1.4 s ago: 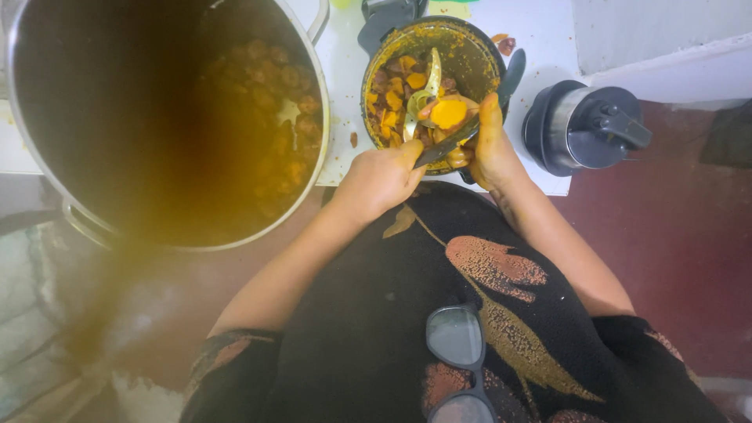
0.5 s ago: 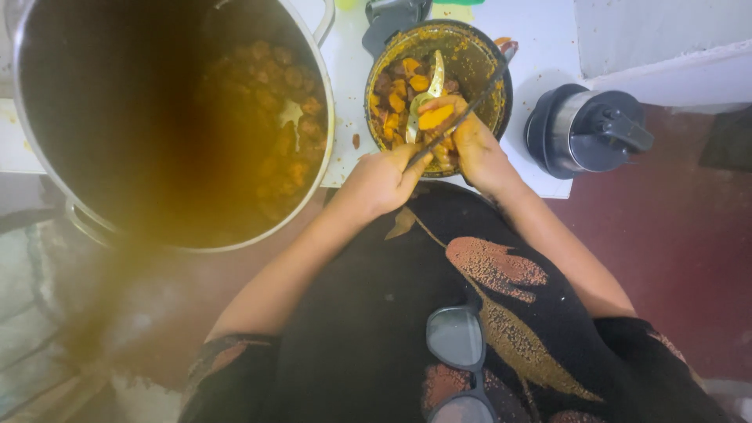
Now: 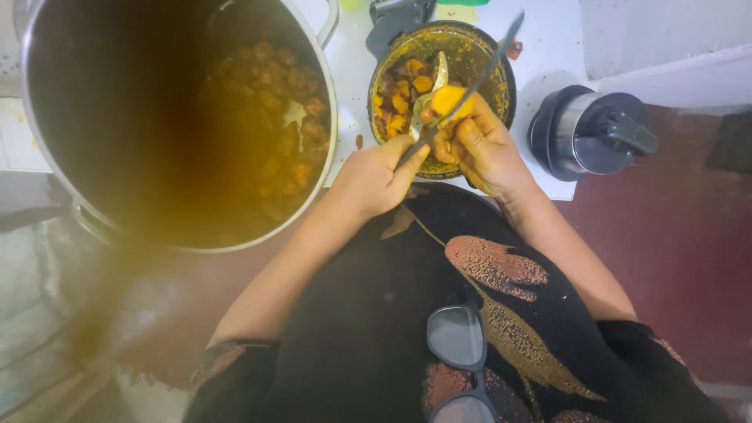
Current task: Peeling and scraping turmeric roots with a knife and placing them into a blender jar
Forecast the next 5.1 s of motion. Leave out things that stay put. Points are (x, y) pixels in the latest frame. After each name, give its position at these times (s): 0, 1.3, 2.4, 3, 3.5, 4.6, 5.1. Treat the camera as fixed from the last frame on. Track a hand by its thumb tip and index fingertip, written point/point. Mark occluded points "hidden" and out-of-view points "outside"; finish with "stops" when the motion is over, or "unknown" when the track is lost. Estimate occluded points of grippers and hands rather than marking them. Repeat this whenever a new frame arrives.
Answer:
curved black knife: (458, 106) (474, 108) (501, 137) (487, 139) (479, 125) (490, 119) (516, 129)
turmeric root: (451, 103) (445, 133) (470, 132) (459, 140) (462, 126) (483, 114) (494, 122)
left hand: (423, 158)/(417, 146) (428, 159)/(413, 154) (440, 183)/(425, 170) (435, 179)/(420, 169) (439, 166)/(429, 155) (457, 163)/(442, 159) (462, 171)/(446, 164)
right hand: (459, 120)/(442, 92) (447, 118)/(442, 141) (489, 137)/(466, 114) (472, 132)/(436, 138) (453, 139)/(447, 125) (532, 104)/(474, 114) (535, 112)/(488, 114)

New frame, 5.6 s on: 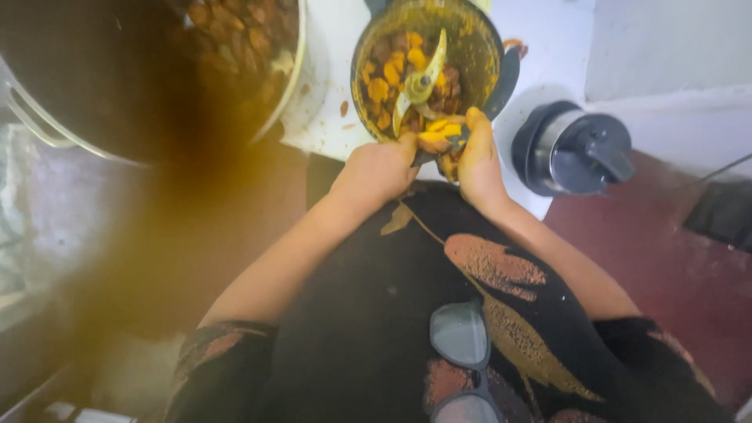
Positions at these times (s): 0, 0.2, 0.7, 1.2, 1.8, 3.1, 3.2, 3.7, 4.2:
curved black knife: (476, 123) (453, 121) (355, 59) outside outside (467, 99) (474, 83) (452, 94) (437, 61)
turmeric root: (444, 133) (447, 119) (444, 87) hidden hidden hidden hidden hidden hidden
handful of turmeric roots: hidden hidden hidden hidden (246, 57) (469, 95) (469, 83) (450, 96) (435, 105)
left hand: (419, 165)/(404, 153) (423, 145)/(412, 139) (326, 111)/(341, 109) outside outside (431, 123)/(420, 124) (430, 125)/(420, 123) (399, 124)/(393, 115) (400, 117)/(394, 117)
right hand: (474, 106)/(442, 126) (478, 84)/(443, 114) (439, 85)/(449, 58) (242, 22)/(251, 14) (266, 81)/(260, 64) (495, 78)/(496, 80) (490, 89)/(487, 90) (445, 95)/(443, 82) (437, 105)/(427, 100)

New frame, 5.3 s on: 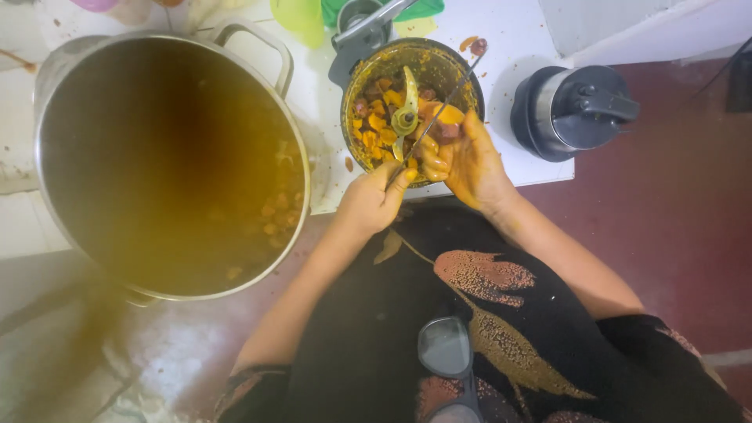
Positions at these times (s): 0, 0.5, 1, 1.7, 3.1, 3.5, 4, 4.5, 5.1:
curved black knife: (432, 122) (433, 137) (436, 125) (416, 121) (415, 134) (420, 127) (420, 113) (428, 123) (407, 105)
handful of turmeric roots: (444, 122) (442, 135) (439, 128) (435, 126) (427, 126) (425, 118) (422, 115) (429, 140) (427, 122)
left hand: (411, 172)/(407, 171) (413, 176)/(404, 171) (409, 162)/(399, 159) (400, 168)/(390, 167) (399, 177)/(396, 165) (400, 180)/(395, 171) (397, 182)/(385, 182) (397, 179)/(388, 166) (389, 180)/(391, 180)
right hand: (470, 114)/(426, 112) (462, 136)/(419, 118) (440, 132)/(425, 112) (460, 102)/(433, 108) (467, 81)/(424, 112) (478, 74)/(413, 89) (474, 68)/(411, 75) (483, 98)/(397, 94) (478, 103)/(402, 92)

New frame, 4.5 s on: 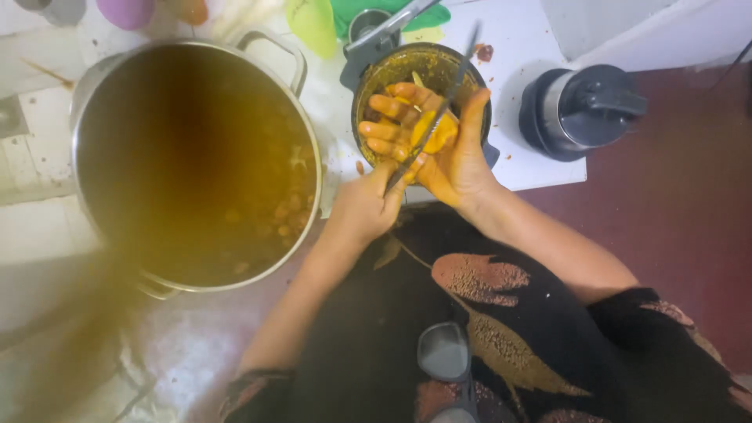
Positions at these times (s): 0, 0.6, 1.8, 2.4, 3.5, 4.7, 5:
curved black knife: (435, 120) (413, 99) (397, 108) (429, 120) (412, 120) (416, 103) (418, 93)
handful of turmeric roots: (435, 132) (432, 115) (425, 126) (432, 118) (426, 114) (411, 121) (404, 107)
left hand: (406, 175)/(397, 163) (397, 171)/(399, 173) (388, 149)/(381, 149) (412, 166)/(406, 168) (395, 166)/(395, 145) (400, 158)/(400, 148) (408, 153)/(405, 136)
right hand: (485, 88)/(404, 89) (481, 93)/(409, 89) (422, 117)/(413, 93) (456, 75)/(415, 74) (484, 79)/(426, 69) (438, 82)/(400, 98) (420, 98)/(386, 83)

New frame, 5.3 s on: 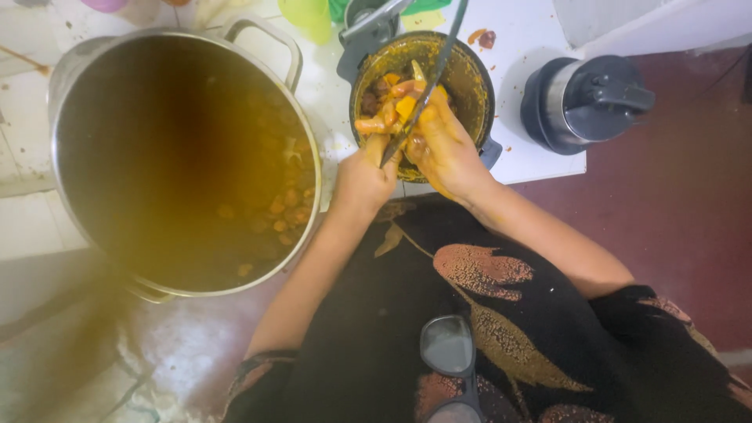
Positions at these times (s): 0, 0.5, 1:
handful of turmeric roots: (410, 115) (435, 101) (425, 123)
left hand: (394, 156)/(391, 134) (408, 164)/(407, 162) (410, 165)/(405, 156)
right hand: (429, 105)/(398, 90) (524, 49)/(446, 48) (514, 69)/(429, 70)

